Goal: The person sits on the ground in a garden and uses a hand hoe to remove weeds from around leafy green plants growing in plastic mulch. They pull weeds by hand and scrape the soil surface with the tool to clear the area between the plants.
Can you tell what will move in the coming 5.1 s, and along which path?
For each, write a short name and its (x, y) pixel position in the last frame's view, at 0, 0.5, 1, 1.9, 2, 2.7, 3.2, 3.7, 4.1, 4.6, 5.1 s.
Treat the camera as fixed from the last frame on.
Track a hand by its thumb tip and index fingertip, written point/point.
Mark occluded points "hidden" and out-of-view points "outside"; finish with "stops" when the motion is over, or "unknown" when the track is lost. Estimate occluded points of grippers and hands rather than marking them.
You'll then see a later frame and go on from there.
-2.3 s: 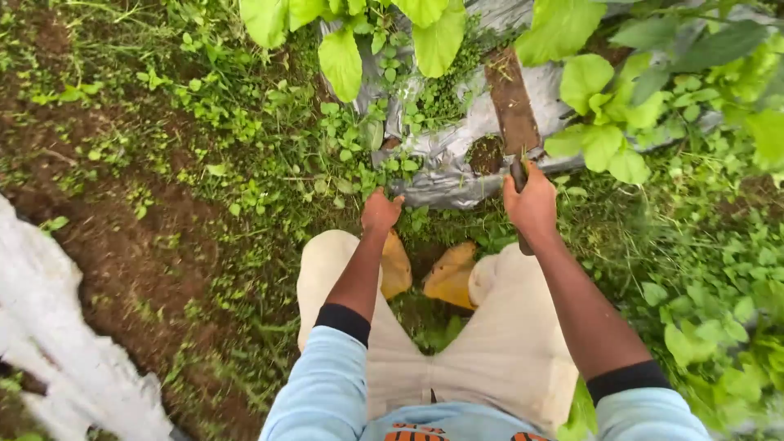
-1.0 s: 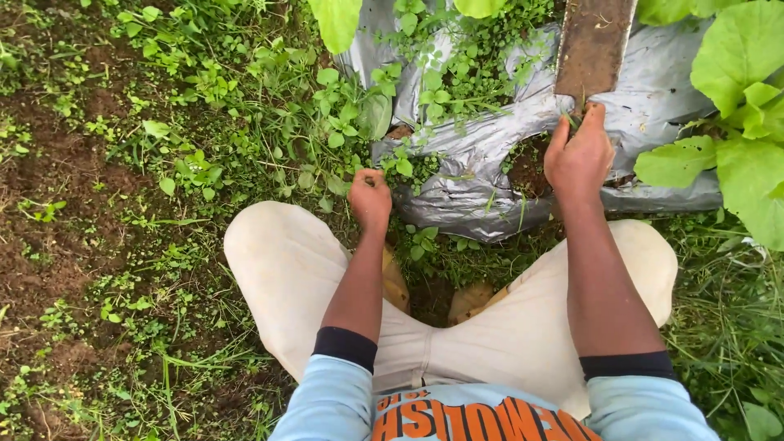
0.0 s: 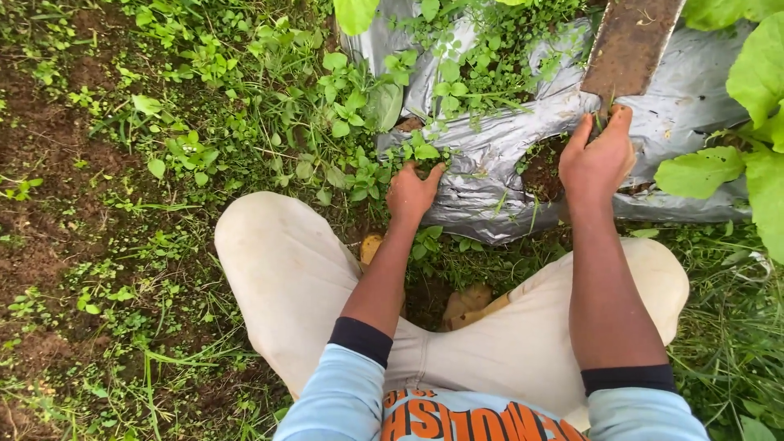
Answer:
rusty flat-bladed hand hoe: (624, 64) (623, 65) (624, 64) (628, 61) (628, 61) (624, 63) (626, 63) (626, 59) (636, 49) (650, 43) (656, 39)
small leafy weed clump: (420, 149) (411, 155) (409, 160) (404, 159) (416, 162) (348, 162) (368, 175) hidden hidden hidden hidden
broad-leaved weed sprig: (450, 88) (450, 88) (450, 88) (450, 88) (450, 88) (450, 88) (450, 88) (450, 88) (450, 88) (456, 77) (326, 16)
left hand: (440, 166)/(415, 167) (368, 175)/(375, 172) (409, 180)/(404, 168) (427, 167)/(409, 167) (431, 165)/(411, 163) (356, 169)/(343, 162) (375, 188)/(368, 186) (349, 214)/(347, 222) (449, 120)/(430, 82) (456, 98)/(450, 92) (331, 40)/(322, 35)
right hand: (592, 116)/(607, 110) (595, 115)/(606, 113) (594, 113)/(605, 109) (597, 109)/(616, 104) (598, 110)/(617, 103) (596, 109)/(607, 109) (594, 108)/(600, 111) (599, 110)/(610, 104) (606, 98)/(611, 99) (612, 88)/(628, 85) (617, 86)/(630, 86)

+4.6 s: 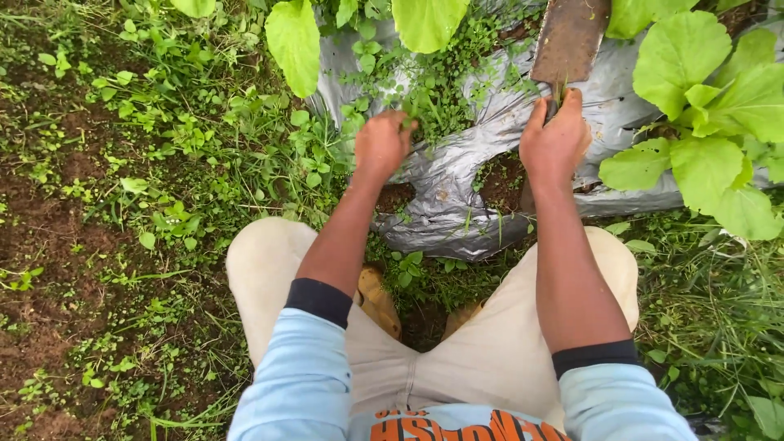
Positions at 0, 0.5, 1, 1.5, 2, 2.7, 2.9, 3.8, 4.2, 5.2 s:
broad-leaved weed sprig: (410, 113) (279, 85) hidden hidden hidden hidden hidden hidden hidden hidden
bunch of fine-leaved weeds: (446, 98) (446, 98) (446, 98) (446, 98) (446, 98) (446, 91) (443, 93) (428, 77) (442, 68) (471, 39)
left hand: (414, 130)/(408, 126) (286, 104)/(279, 101) (402, 144)/(398, 138) (408, 111)/(410, 114) (407, 139)/(404, 142) (446, 135)/(436, 111) (445, 129)/(443, 123) (408, 106)/(404, 105) (439, 103)/(430, 78) (467, 52)/(453, 23)

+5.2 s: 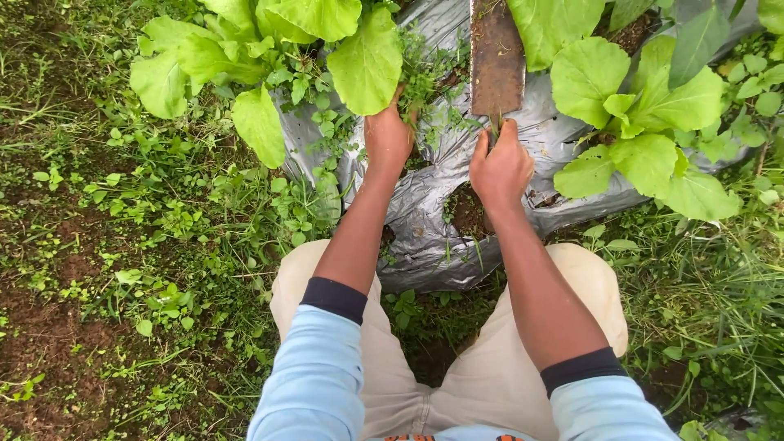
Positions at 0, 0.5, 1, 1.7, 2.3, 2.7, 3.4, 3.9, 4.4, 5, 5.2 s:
bunch of fine-leaved weeds: (415, 92) (408, 94) (432, 82) (411, 117) (318, 156) (248, 202) hidden hidden hidden hidden hidden
left hand: (414, 103)/(397, 82) (396, 130)/(390, 116) (415, 114)/(413, 85) (408, 130)/(398, 140) (309, 190)/(316, 170) (280, 245)/(250, 250) (392, 160)/(392, 157) (402, 158)/(403, 160) (354, 151)/(338, 151) (315, 135)/(320, 133) (358, 147)/(339, 121)

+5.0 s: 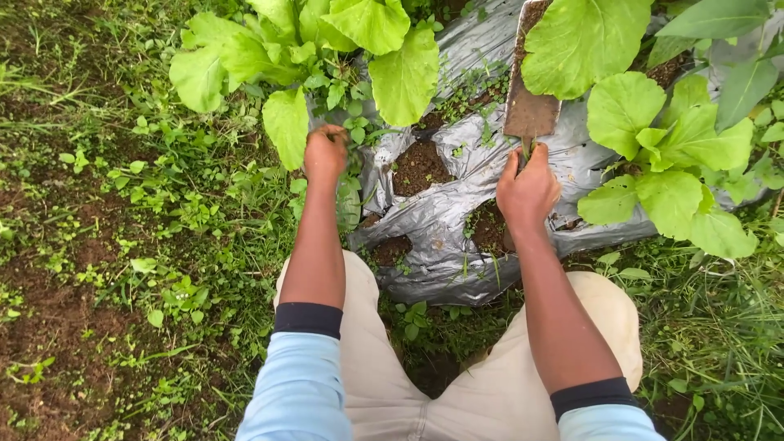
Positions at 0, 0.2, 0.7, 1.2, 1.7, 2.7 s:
handful of round-leaved weeds: (354, 131) (367, 128) (362, 125) (341, 128) (329, 140) hidden
left hand: (342, 139)/(346, 138) (384, 155)/(367, 128) (361, 146)/(355, 141) (341, 144)/(338, 144) (343, 164)/(321, 149) (266, 365)/(268, 373)

